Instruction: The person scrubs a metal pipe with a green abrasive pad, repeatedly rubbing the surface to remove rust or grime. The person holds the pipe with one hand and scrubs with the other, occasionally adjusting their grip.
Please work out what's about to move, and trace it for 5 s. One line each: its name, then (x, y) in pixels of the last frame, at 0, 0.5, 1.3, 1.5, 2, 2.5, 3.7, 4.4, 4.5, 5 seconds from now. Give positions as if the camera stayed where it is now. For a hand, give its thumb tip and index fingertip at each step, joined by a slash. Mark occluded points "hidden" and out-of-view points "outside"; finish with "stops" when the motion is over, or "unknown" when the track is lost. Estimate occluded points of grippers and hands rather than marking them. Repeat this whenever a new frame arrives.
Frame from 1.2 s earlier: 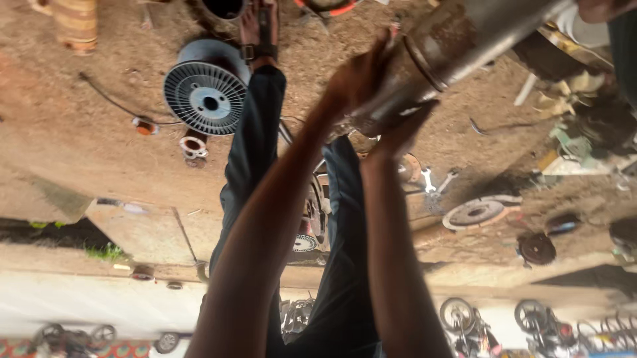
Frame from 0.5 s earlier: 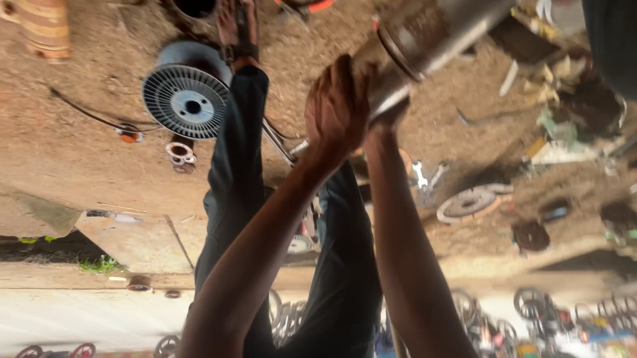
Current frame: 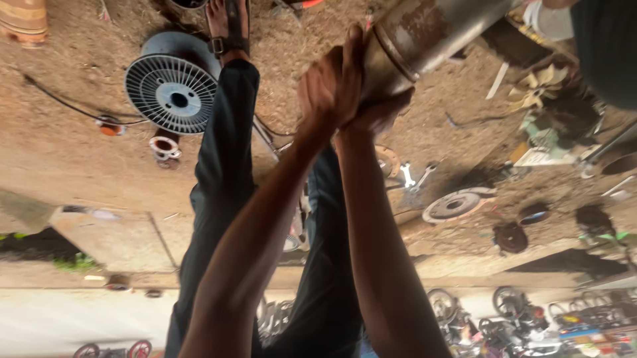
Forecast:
rusty steel cylindrical pipe: (428, 30) (420, 27) (414, 10) (431, 13) (426, 11) outside outside outside outside outside
left hand: (352, 46)/(352, 72) (364, 70)/(336, 41) (348, 18)/(334, 2) (367, 58)/(343, 31) (355, 40)/(338, 17) (363, 26)/(355, 16) (358, 24)/(360, 16) (378, 85)/(346, 5) (383, 95)/(347, 10) (389, 106)/(362, 9)
right hand: (416, 87)/(384, 49) (398, 72)/(365, 48) (401, 46)/(378, 34) (401, 45)/(372, 31) (398, 53)/(366, 35) (395, 49)/(371, 23) (396, 49)/(374, 21) (392, 44)/(356, 27) (387, 43)/(351, 27) (387, 60)/(353, 50)

